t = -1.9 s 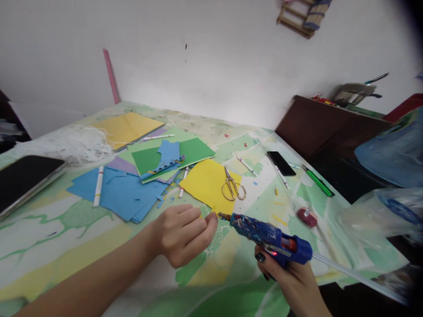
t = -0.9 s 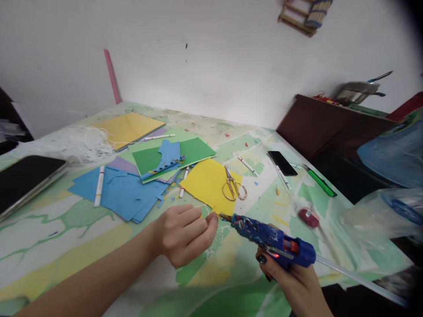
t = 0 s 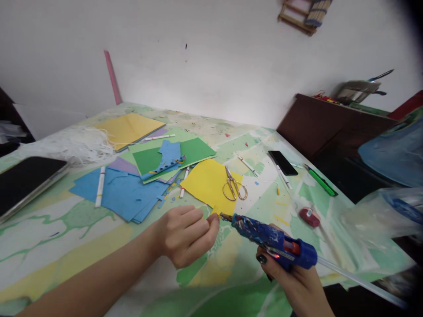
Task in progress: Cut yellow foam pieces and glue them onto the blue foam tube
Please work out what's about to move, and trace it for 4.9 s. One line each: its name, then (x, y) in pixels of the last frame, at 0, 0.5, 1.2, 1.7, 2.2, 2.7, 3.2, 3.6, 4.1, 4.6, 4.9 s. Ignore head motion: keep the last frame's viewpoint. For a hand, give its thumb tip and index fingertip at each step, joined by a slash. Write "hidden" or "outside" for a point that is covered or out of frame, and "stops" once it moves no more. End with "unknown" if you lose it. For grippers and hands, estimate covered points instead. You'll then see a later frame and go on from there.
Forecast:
blue hot glue gun: (276, 241) (278, 243) (294, 260) (332, 223) (329, 217) stops
blue foam tube with yellow spiral: (164, 168) (164, 168) (164, 168) (164, 168) (164, 168) (164, 168) (164, 168) (177, 161) (190, 166) (197, 177) (196, 180)
small red and pink case: (309, 217) (309, 217) (309, 217) (309, 217) (309, 217) (266, 201) (72, 205) (81, 204) stops
tiny yellow foam piece: (219, 214) (219, 215) (218, 213) hidden hidden hidden hidden hidden (167, 134) (187, 157) (187, 159)
left hand: (214, 226)/(218, 223) (214, 226)/(218, 223) (214, 224)/(217, 221) (204, 214)/(212, 212) (201, 205)/(207, 206) (196, 205)/(203, 202) (190, 234)/(199, 225) (154, 160)/(152, 160) (168, 136)/(163, 134) (187, 159)/(181, 158) (188, 162)/(183, 159)
right hand: (259, 248)/(262, 255) (260, 252)/(263, 256) (273, 258)/(271, 258) (331, 236)/(338, 232) (339, 228)/(336, 219) (266, 207)/(259, 193) (80, 218)/(63, 198) (137, 172)/(141, 169) (185, 185)/(181, 181) (196, 193)/(192, 196) (195, 194)/(193, 198)

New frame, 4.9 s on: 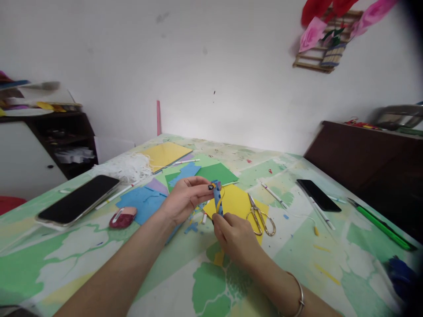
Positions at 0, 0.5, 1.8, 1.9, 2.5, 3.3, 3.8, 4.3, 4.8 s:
blue foam tube with yellow spiral: (219, 206) (218, 207) (219, 207) (219, 207) (219, 208) (220, 208) (220, 208) (220, 208) (217, 217)
tiny yellow foam piece: (214, 185) (215, 186) hidden hidden hidden hidden hidden hidden (224, 186)
left hand: (215, 187)/(210, 184) (215, 187)/(209, 184) (214, 187)/(211, 185) (214, 187)/(210, 186) (216, 186)/(210, 180) (224, 192)/(212, 183) (223, 188)/(213, 186) (221, 188)/(212, 185) (230, 198)/(228, 196)
right hand: (218, 221)/(216, 226) (218, 223)/(215, 225) (217, 223)/(215, 227) (217, 223)/(216, 226) (217, 223)/(215, 227) (217, 223)/(215, 226) (217, 223)/(214, 225) (217, 224)/(214, 227) (212, 228)/(208, 226)

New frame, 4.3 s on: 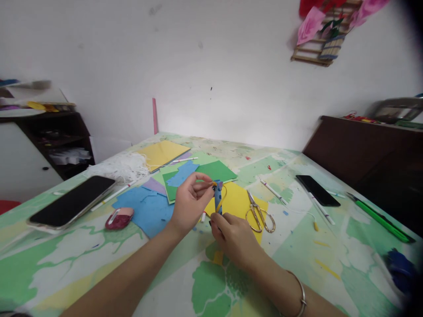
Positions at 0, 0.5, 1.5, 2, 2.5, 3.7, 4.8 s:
blue foam tube with yellow spiral: (219, 206) (216, 215) (211, 213) (213, 205) (221, 202) stops
gold scissors: (257, 212) (257, 212) (264, 213) (272, 202) (262, 212) stops
tiny yellow foam piece: hidden (222, 183) (232, 188) (231, 190) (235, 195) stops
left hand: (219, 186)/(210, 183) (228, 196)/(227, 193) (229, 198)/(230, 198) (226, 200)/(228, 200) (229, 204)/(231, 199) (231, 207)/(235, 202) (229, 206)/(232, 203)
right hand: (216, 222)/(213, 225) (211, 227)/(206, 225) (264, 219)/(269, 207) (258, 204)/(267, 204) (249, 222)/(261, 215) (249, 222)/(259, 215) (247, 223)/(261, 218)

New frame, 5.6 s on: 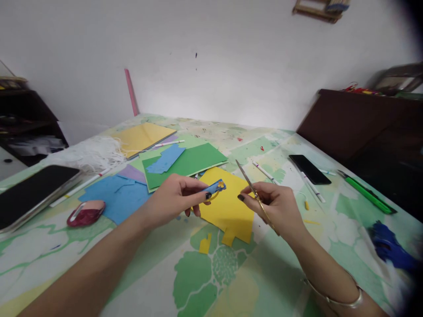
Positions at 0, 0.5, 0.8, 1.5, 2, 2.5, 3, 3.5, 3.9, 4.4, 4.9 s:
blue foam tube with yellow spiral: (206, 193) (213, 204) (213, 205) (210, 213) (221, 176) (199, 185) (176, 158) (171, 153) stops
gold scissors: (256, 196) (244, 200) (244, 201) (239, 206) (264, 188) (240, 202) (246, 208) (241, 211) stops
tiny yellow foam piece: (221, 186) hidden hidden hidden hidden hidden (207, 184) stops
left hand: (213, 195)/(216, 195) (219, 207)/(220, 215) (221, 210)/(221, 219) (223, 214)/(224, 220) (215, 199)/(214, 187) (220, 190)/(219, 186) (196, 167)/(194, 158) (195, 166)/(188, 149) (196, 166)/(187, 155) stops
right hand: (240, 196)/(243, 195) (230, 205)/(233, 201) (229, 206)/(231, 199) (224, 220)/(223, 206) (247, 187)/(245, 181) (225, 204)/(224, 195) (228, 212)/(236, 212) (223, 221)/(233, 217) stops

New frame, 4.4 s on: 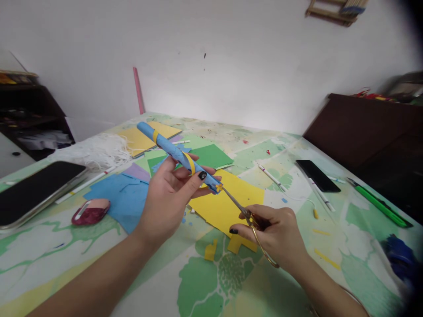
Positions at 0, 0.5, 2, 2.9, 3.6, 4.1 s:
blue foam tube with yellow spiral: (180, 157) (180, 157) (189, 154) (191, 153) (194, 155) (195, 156)
tiny yellow foam piece: (219, 188) (219, 187) (215, 195) stops
left hand: (207, 170)/(197, 158) (207, 170)/(198, 159) (210, 175)/(206, 163) (210, 176)/(207, 165) (211, 177)/(209, 166) (213, 179)/(210, 167)
right hand: (231, 226)/(242, 224) (231, 226)/(242, 225) (234, 229)/(252, 228) stops

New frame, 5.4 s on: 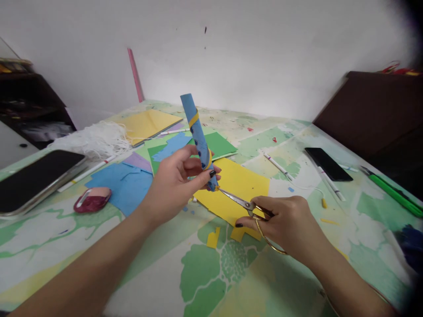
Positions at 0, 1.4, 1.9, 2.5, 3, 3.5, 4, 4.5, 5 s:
blue foam tube with yellow spiral: (200, 142) (218, 165) (217, 163) stops
gold scissors: (251, 208) (250, 229) (250, 228) stops
tiny yellow foam piece: (217, 188) (208, 207) (208, 204) stops
left hand: (217, 171)/(214, 158) (220, 182)/(225, 172) (219, 179)/(220, 171) (220, 179)/(219, 171) (220, 180)/(220, 171) (221, 181)/(222, 170) (222, 181)/(221, 170) (224, 181)/(222, 170) (221, 179)/(218, 169)
right hand: (237, 220)/(261, 222) (241, 253)/(249, 251) (239, 248)/(246, 247) (239, 248)/(247, 248) (239, 250)/(247, 249) (238, 248)/(247, 248) (239, 252)/(245, 248) (238, 251)/(245, 249) (238, 246)/(249, 247)

